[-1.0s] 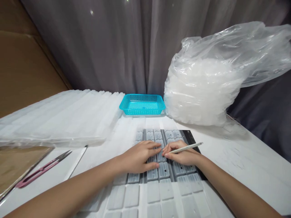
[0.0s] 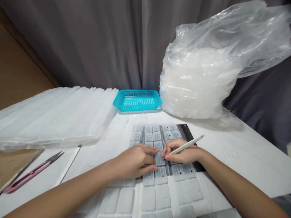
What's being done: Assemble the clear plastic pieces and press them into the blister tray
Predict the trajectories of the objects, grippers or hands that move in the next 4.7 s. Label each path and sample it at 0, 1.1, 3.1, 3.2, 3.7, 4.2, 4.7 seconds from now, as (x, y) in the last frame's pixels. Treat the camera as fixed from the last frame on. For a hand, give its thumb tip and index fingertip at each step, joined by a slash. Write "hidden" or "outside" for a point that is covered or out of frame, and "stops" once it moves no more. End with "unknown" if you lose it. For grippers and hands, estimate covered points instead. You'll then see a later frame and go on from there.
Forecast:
white tweezers: (184, 147) (185, 155) (185, 131) (180, 126) (177, 129) (181, 154) (199, 157)
right hand: (166, 159)/(170, 160) (166, 168)/(167, 168) (169, 128)/(170, 131) (164, 130)/(167, 132) (161, 135)/(165, 138) (171, 135)/(168, 136) (182, 142)/(180, 142)

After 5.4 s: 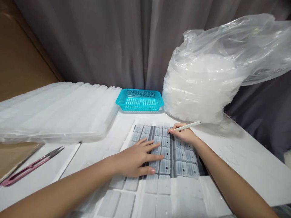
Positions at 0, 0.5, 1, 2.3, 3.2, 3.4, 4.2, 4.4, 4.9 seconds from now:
white tweezers: (184, 127) (179, 139) (193, 125) (183, 122) (173, 119) (172, 121) (173, 120) (173, 120) (178, 120)
right hand: (169, 130)/(174, 134) (168, 134)/(170, 137) (180, 119)/(179, 122) (175, 118)/(172, 121) (160, 122)/(161, 124) (160, 124)/(160, 126) (161, 122)/(163, 126) (161, 122)/(163, 125) (164, 120)/(166, 124)

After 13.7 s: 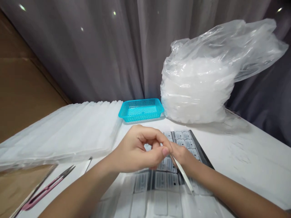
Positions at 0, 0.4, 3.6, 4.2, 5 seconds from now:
white tweezers: hidden (190, 137) (181, 148) (192, 145) (187, 154)
left hand: (170, 150)/(171, 156) (170, 148)/(170, 151) (143, 160)/(140, 174) (155, 162)/(165, 150) (160, 160)/(162, 154)

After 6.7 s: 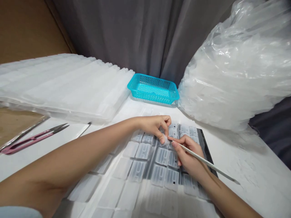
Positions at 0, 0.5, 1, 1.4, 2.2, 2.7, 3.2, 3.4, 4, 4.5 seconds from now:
white tweezers: (200, 159) (200, 160) (206, 154) (201, 147) (202, 155) (201, 157) (198, 165) (197, 168) (204, 162) (179, 165)
left hand: (169, 145)/(167, 140) (168, 144)/(166, 140) (166, 147)/(167, 142) (156, 149)/(166, 144) (162, 140)/(159, 139) (162, 146)/(158, 139) (160, 145)/(157, 139) (160, 146)/(157, 139) (163, 148)/(157, 139) (162, 151)/(156, 139)
right hand: (172, 142)/(177, 149) (173, 142)/(177, 149) (178, 139)/(180, 142) (172, 143)/(173, 141) (171, 145)/(173, 148) (167, 146)/(172, 149) (166, 148)/(169, 153) (166, 148)/(169, 154) (177, 138)/(171, 134) (161, 144)/(164, 147)

